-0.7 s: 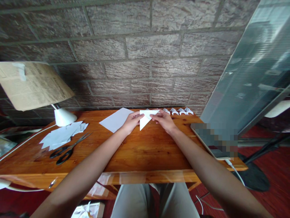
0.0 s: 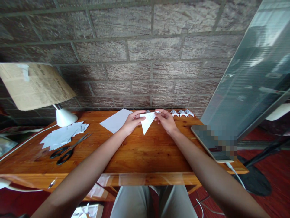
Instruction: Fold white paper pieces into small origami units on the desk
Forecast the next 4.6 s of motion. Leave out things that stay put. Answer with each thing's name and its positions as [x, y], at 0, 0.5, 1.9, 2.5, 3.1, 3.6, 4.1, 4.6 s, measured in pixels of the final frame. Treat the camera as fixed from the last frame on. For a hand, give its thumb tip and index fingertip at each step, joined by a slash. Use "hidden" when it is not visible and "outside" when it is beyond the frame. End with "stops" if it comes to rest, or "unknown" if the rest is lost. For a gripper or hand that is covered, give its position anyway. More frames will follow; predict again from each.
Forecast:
left hand: [146, 118]/[145, 111] [148, 120]/[147, 115] [148, 116]/[149, 114] [150, 120]/[149, 118] [150, 117]/[150, 112] [148, 114]/[147, 111] [146, 113]/[146, 111] [147, 116]/[149, 115]
right hand: [155, 112]/[155, 110] [154, 112]/[154, 111] [151, 116]/[151, 110] [149, 118]/[148, 116] [151, 113]/[153, 113] [150, 114]/[152, 112] [153, 116]/[149, 113] [150, 121]/[148, 117]

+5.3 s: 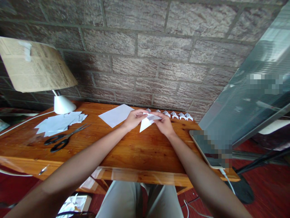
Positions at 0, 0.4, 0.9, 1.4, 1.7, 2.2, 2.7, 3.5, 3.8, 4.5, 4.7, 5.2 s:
right hand: [152, 119]/[149, 114] [151, 119]/[149, 114] [151, 117]/[148, 114] [151, 117]/[148, 114] [151, 117]/[148, 115] [150, 116]/[149, 116] [155, 112]/[155, 112] [153, 113]/[154, 110] [151, 115]/[151, 110] [152, 114]/[151, 110] [153, 113]/[152, 110] [153, 112]/[154, 110]

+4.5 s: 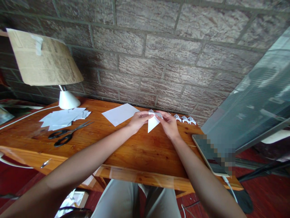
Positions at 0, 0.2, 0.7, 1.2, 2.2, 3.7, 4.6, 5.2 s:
right hand: [156, 115]/[155, 111] [157, 114]/[157, 111] [158, 113]/[158, 111] [156, 115]/[157, 113] [157, 114]/[158, 111] [158, 114]/[156, 112] [166, 110]/[165, 111] [156, 114]/[155, 114]

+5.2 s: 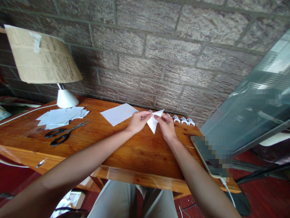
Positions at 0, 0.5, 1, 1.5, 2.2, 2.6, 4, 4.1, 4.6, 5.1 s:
right hand: [155, 115]/[154, 115] [155, 116]/[157, 122] [154, 117]/[154, 121] [151, 117]/[149, 117] [155, 118]/[150, 118] [153, 118]/[150, 116] [154, 117]/[154, 117] stops

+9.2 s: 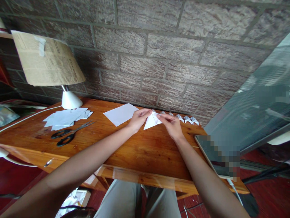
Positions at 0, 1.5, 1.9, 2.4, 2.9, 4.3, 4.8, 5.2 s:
left hand: [153, 111]/[153, 111] [156, 116]/[155, 113] [156, 117]/[155, 113] [157, 117]/[157, 115] [156, 115]/[156, 115] stops

